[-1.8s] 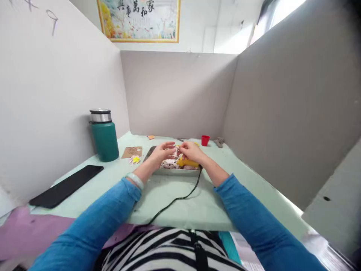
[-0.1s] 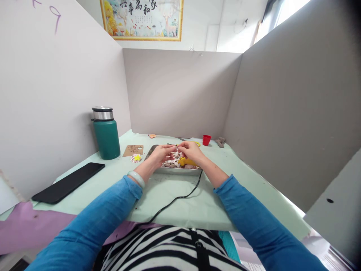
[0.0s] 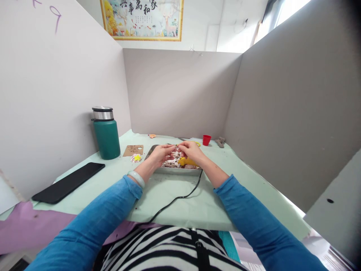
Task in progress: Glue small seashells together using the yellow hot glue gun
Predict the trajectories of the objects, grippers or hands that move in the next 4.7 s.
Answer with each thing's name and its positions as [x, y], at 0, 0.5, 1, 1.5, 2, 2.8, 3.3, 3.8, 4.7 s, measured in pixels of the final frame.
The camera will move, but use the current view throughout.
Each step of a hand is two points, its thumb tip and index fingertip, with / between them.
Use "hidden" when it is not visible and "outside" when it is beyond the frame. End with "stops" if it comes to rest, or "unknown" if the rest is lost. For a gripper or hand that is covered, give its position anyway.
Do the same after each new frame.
right hand: [180, 148]/[178, 149] [179, 150]/[178, 149] [178, 149]/[179, 149] [178, 148]/[178, 149] [178, 148]/[178, 151] [178, 147]/[178, 151] [179, 147]/[179, 151] [179, 148]/[180, 152] [186, 167]/[190, 162]

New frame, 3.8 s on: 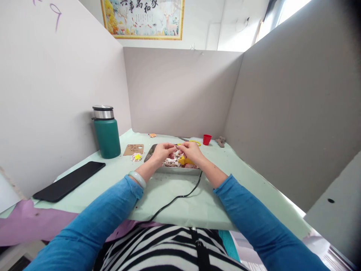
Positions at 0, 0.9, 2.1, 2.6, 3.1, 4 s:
yellow hot glue gun: [186, 161] [184, 159] [183, 141] stops
small seashell craft piece: [175, 146] [170, 148] [168, 144] stops
left hand: [178, 149]/[177, 149] [172, 145]/[171, 147] [168, 143]/[168, 145] stops
right hand: [179, 147]/[180, 151] [186, 167]/[190, 162] [181, 148]/[186, 152] stops

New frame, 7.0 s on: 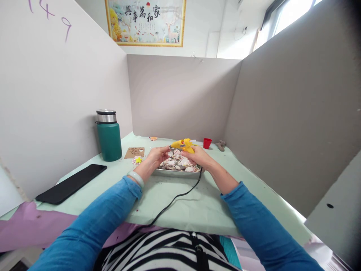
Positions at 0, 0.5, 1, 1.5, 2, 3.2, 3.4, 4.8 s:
yellow hot glue gun: [184, 145] [185, 155] [183, 164] stops
small seashell craft piece: [169, 148] [168, 148] [166, 146] [162, 140] [169, 144] [177, 149] stops
left hand: [170, 147]/[169, 148] [169, 148]/[167, 148] [167, 145]/[165, 147] [163, 141]/[161, 142] [170, 143]/[168, 144] [179, 150]/[178, 150] [180, 151]/[178, 151] [177, 150]/[177, 150]
right hand: [182, 153]/[184, 155] [184, 160]/[191, 159] [180, 159]/[183, 159] [169, 164]/[165, 166] [179, 147]/[175, 147] [181, 150]/[179, 148] [181, 151]/[178, 149] [182, 147]/[180, 145]

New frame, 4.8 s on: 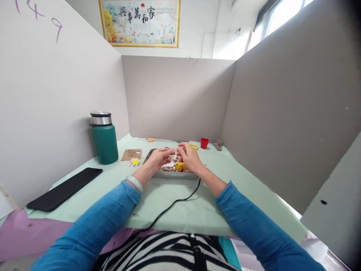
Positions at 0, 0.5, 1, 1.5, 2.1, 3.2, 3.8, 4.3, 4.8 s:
yellow hot glue gun: [181, 166] [181, 166] [181, 166] [181, 166] [181, 166] [181, 166] [183, 150] [192, 131] [185, 143]
small seashell craft piece: [174, 150] [175, 151] [174, 151] [174, 152] [173, 152] [172, 154] [169, 158] [172, 157] [172, 152]
left hand: [175, 151]/[175, 151] [174, 150]/[176, 152] [174, 151]/[175, 151] [175, 153]/[175, 153] [174, 152]/[174, 152] [175, 154]/[172, 154] [171, 161]/[169, 161] [175, 157]/[172, 157] [174, 154]/[171, 154]
right hand: [179, 149]/[178, 147] [180, 152]/[178, 152] [180, 153]/[179, 154] [179, 154]/[178, 155] [180, 152]/[179, 154] [179, 154]/[180, 156] [187, 153]/[188, 151] [191, 136]/[190, 137] [180, 151]/[182, 149]

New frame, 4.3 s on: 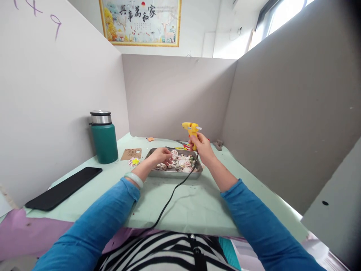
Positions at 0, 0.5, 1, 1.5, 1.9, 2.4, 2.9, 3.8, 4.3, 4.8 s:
yellow hot glue gun: [192, 130] [185, 143] [185, 142] [186, 141] [187, 140] [183, 146] stops
small seashell craft piece: [171, 157] [172, 152] [174, 152] [176, 152] [173, 150] [165, 146] stops
left hand: [175, 157]/[172, 157] [174, 154]/[171, 154] [176, 154]/[173, 153] [177, 153]/[175, 153] [173, 151]/[173, 151] [165, 147]/[165, 147] stops
right hand: [191, 135]/[190, 137] [180, 151]/[182, 148] [178, 153]/[180, 149] [179, 152]/[182, 148] [180, 148]/[182, 147] [176, 153]/[182, 158] [176, 154]/[183, 160] [177, 150]/[179, 157] stops

